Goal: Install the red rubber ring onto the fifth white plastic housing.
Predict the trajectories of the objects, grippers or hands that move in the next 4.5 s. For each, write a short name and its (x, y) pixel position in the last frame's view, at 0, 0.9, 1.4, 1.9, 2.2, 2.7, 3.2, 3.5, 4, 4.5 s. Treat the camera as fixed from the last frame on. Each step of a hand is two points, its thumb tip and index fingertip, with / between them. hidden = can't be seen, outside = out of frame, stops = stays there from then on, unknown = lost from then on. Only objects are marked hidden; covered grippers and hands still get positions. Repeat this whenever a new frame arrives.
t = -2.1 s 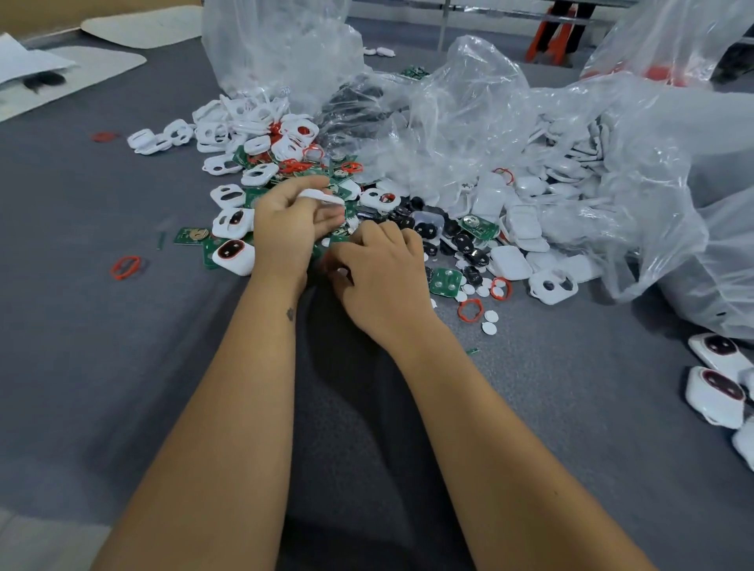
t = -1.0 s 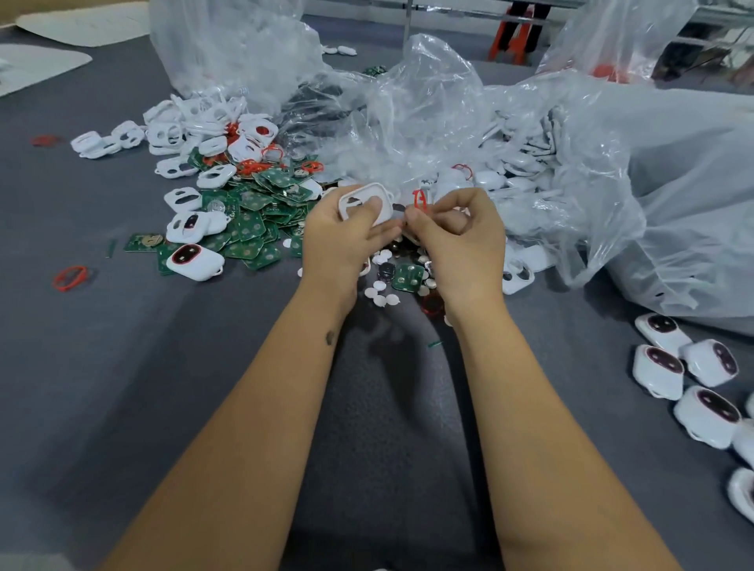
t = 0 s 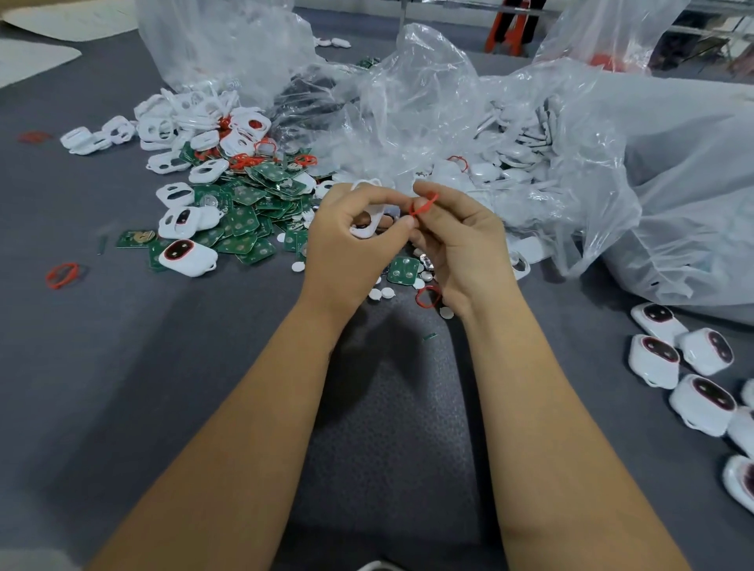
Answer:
white plastic housing: (369, 219) (368, 239) (369, 215) (361, 221) (369, 216) (369, 205) (378, 215) (379, 214) (374, 207) (366, 205)
red rubber ring: (425, 205) (382, 205) (416, 187) (398, 198) (404, 203) (392, 214) stops
left hand: (405, 219)/(409, 199) (384, 216)/(387, 225) (367, 210)/(363, 192) (357, 180)/(378, 190) (351, 187)/(389, 192) (366, 201)/(384, 203) (372, 208)/(391, 213) (372, 202)/(391, 215) (386, 223)/(397, 218) (383, 214)/(390, 218)
right hand: (415, 206)/(413, 191) (378, 228)/(385, 182) (403, 206)/(410, 178) (391, 219)/(394, 187) (396, 224)/(402, 187) (387, 225)/(392, 197) (391, 224)/(389, 207) (394, 231)/(389, 214) (389, 231)/(387, 203) (373, 227)/(390, 187)

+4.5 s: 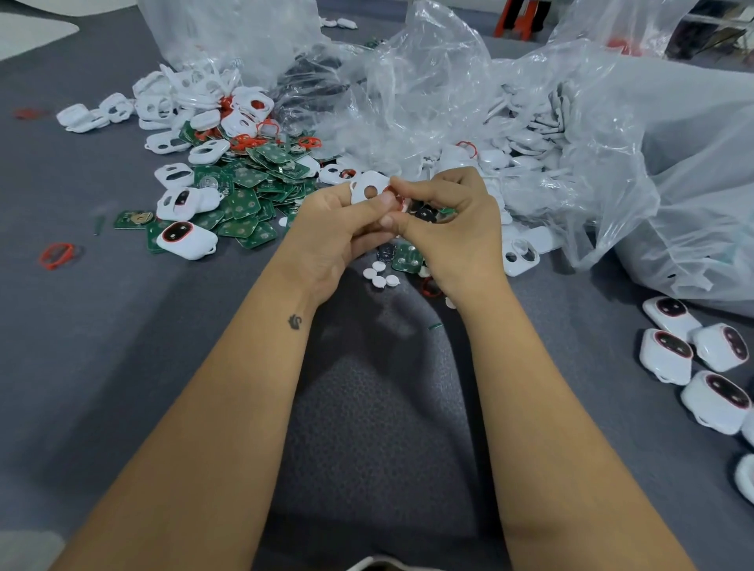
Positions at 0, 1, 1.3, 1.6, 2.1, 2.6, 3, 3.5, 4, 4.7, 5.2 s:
white plastic housing: (371, 188) (368, 189) (376, 189) (378, 188) (382, 188) (379, 193) (381, 197) (373, 197) (384, 203) (384, 192) (382, 188)
left hand: (389, 198)/(396, 202) (395, 203)/(393, 187) (383, 189)/(393, 186) (388, 192)/(395, 184) (394, 198)/(400, 183) (392, 201)/(393, 190) (395, 205)/(399, 195) (387, 199)/(393, 197) (393, 210)/(400, 201) (390, 203)/(395, 188) (381, 212)/(371, 150)
right hand: (378, 211)/(397, 169) (407, 198)/(390, 173) (411, 194)/(402, 173) (400, 193)/(399, 190) (405, 193)/(398, 202) (400, 200)/(393, 206) (405, 198)/(401, 215) (401, 207)/(392, 208) (401, 221)/(394, 200) (404, 198)/(389, 213) (402, 206)/(397, 194)

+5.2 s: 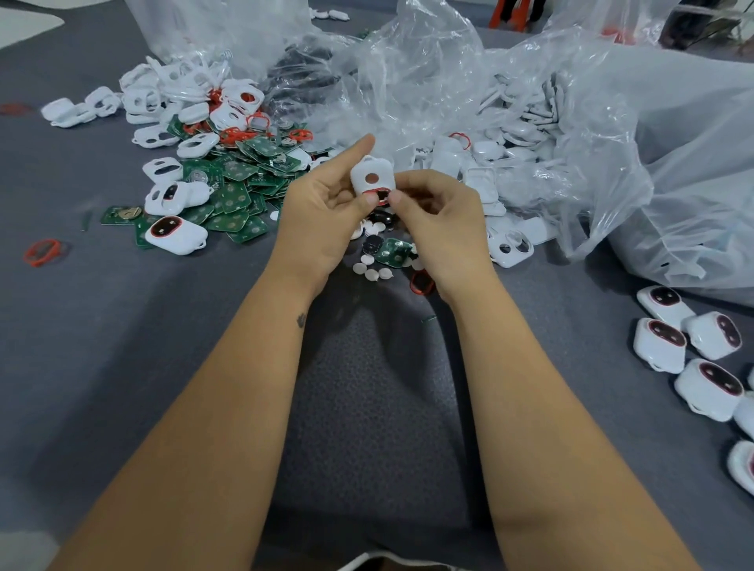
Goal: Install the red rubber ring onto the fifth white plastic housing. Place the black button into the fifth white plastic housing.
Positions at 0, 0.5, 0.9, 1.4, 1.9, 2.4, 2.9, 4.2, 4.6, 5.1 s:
white plastic housing: (373, 180) (392, 169) (392, 165) (400, 167) (386, 174) (390, 169) (330, 169) (359, 183) (366, 176) (379, 166)
red rubber ring: (377, 197) (389, 184) (392, 179) (395, 182) (386, 191) (388, 183) hidden (366, 193) (373, 186) (381, 181)
left hand: (374, 204)/(362, 141) (390, 204)/(382, 144) (385, 194)/(377, 137) (390, 198)/(403, 154) (370, 185)/(382, 162) (379, 198)/(382, 158) (334, 168)/(349, 166) (358, 183)/(374, 187) (363, 182)/(375, 178) (376, 182)/(389, 178)
right hand: (395, 197)/(389, 186) (401, 185)/(395, 175) (394, 188)/(395, 160) (397, 182)/(402, 175) (394, 189)/(389, 181) (399, 185)/(395, 175) (434, 193)/(415, 176) (416, 177)/(406, 182) (406, 175)/(400, 178) (387, 186)/(389, 194)

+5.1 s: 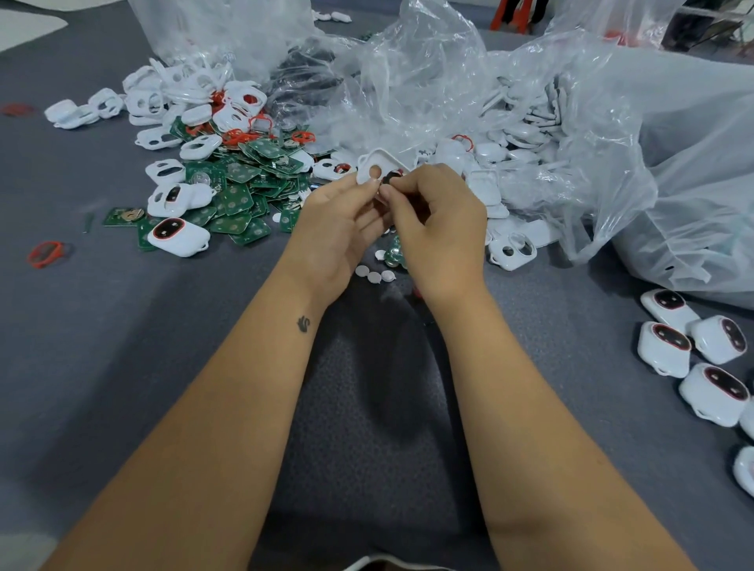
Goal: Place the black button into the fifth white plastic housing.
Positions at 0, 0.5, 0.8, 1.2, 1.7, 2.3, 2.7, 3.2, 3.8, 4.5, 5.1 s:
white plastic housing: (382, 168) (376, 170) (403, 161) (384, 168) (363, 175) (333, 177) (364, 190) (386, 204) (386, 204) (387, 203) (392, 199)
red rubber ring: (384, 184) (394, 178) (399, 174) (384, 183) (365, 185) (344, 188) hidden hidden hidden hidden hidden
black oval button: (391, 178) (386, 179) (399, 173) (384, 181) (376, 191) (344, 187) (373, 201) (386, 216) stops
small white round button: hidden hidden hidden hidden hidden (385, 249) (409, 196) (416, 179) (394, 196) stops
left hand: (379, 185)/(392, 180) (360, 175)/(387, 170) (369, 176)/(381, 168) (371, 173)/(381, 164) (371, 187)/(386, 185) (338, 184)/(347, 179) (370, 203)/(374, 187) (386, 215)/(398, 192) (386, 219)/(396, 196) (388, 216)/(404, 191) (394, 217)/(397, 201)
right hand: (390, 189)/(392, 197) (382, 206)/(386, 188) (413, 175)/(405, 178) (400, 182)/(391, 184) (396, 211)/(372, 197) (382, 252)/(377, 253) (416, 197)/(409, 188) (423, 184)/(418, 172) (401, 194)/(399, 191) (398, 194)/(397, 193) (395, 202)/(401, 178)

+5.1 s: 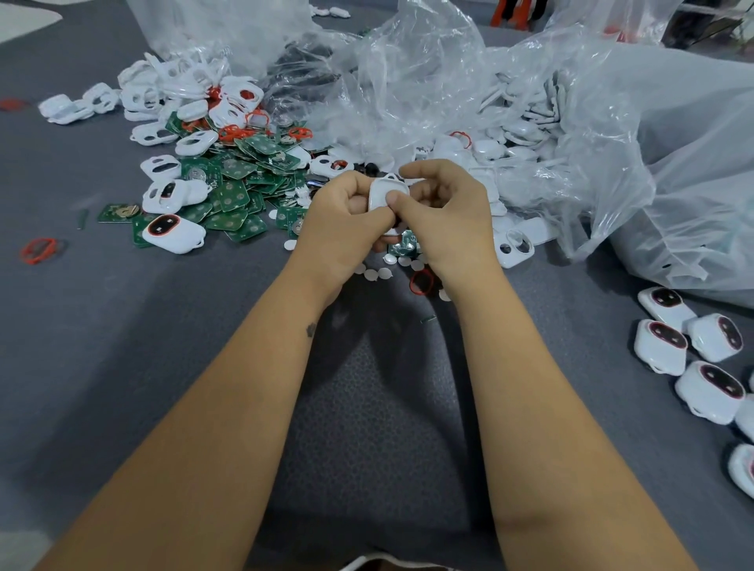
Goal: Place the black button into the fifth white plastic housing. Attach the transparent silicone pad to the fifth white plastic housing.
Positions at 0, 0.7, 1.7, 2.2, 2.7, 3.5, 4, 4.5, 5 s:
white plastic housing: (389, 195) (370, 203) (352, 191) (291, 168) (297, 170) (325, 166) (359, 191) (365, 193) (372, 195)
black oval button: (379, 213) (373, 214) (357, 201) (301, 177) (307, 178) (335, 175) (365, 201) (368, 204) (374, 204)
small white round button: (390, 192) (367, 192) hidden hidden hidden hidden hidden hidden hidden
transparent silicone pad: hidden hidden hidden hidden hidden (381, 113) (417, 172) (401, 174) (408, 172)
clear plastic bag: (415, 80) (415, 80) (409, 59) (411, 65) (407, 54) (415, 74) stops
left hand: (391, 214)/(394, 198) (375, 211)/(393, 193) (352, 178)/(365, 173) (286, 159)/(298, 145) (291, 160)/(305, 146) (321, 152)/(340, 142) (358, 177)/(377, 174) (366, 181)/(380, 176) (365, 173)/(389, 176)
right hand: (392, 199)/(398, 175) (430, 166)/(423, 177) (387, 148)/(398, 92) (353, 134)/(320, 115) (333, 139)/(334, 93) (384, 93)/(369, 97) (423, 181)/(423, 158) (405, 184)/(411, 162) (422, 178)/(421, 171)

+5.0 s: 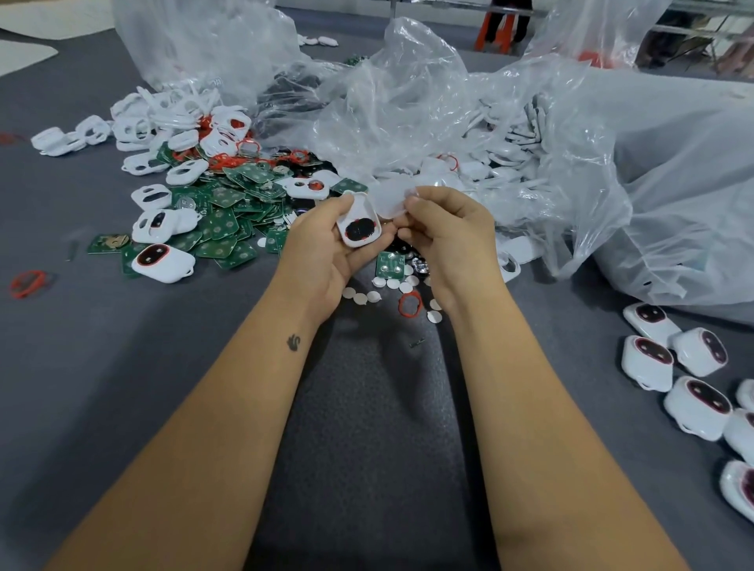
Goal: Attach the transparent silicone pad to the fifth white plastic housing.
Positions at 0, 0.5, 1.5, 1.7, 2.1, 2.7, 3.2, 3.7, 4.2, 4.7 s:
white plastic housing: (358, 220) (340, 210) (371, 213) (371, 215) (370, 218) (365, 216) (369, 214) (368, 220) (319, 196) (288, 189)
black oval button: (360, 230) hidden hidden hidden hidden (372, 224) (380, 220) (356, 209) (331, 198) (301, 190)
transparent silicone pad: (392, 198) (393, 212) (372, 213) (371, 215) (371, 219) (367, 219) (373, 217) (370, 222) (323, 197) (293, 189)
left hand: (351, 199)/(374, 202) (372, 212)/(364, 201) (340, 194)/(384, 197) (342, 194)/(387, 200) (344, 197)/(387, 202) (365, 212)/(378, 195) (343, 192)/(380, 201) (376, 225)/(391, 212) (327, 201)/(337, 194) (297, 194)/(306, 181)
right hand: (406, 203)/(405, 197) (391, 216)/(388, 218) (387, 203)/(377, 200) (386, 207)/(381, 200) (389, 207)/(384, 210) (417, 189)/(403, 211) (392, 211)/(382, 206) (391, 214)/(380, 216) (419, 240)/(409, 243) (399, 267)/(383, 245)

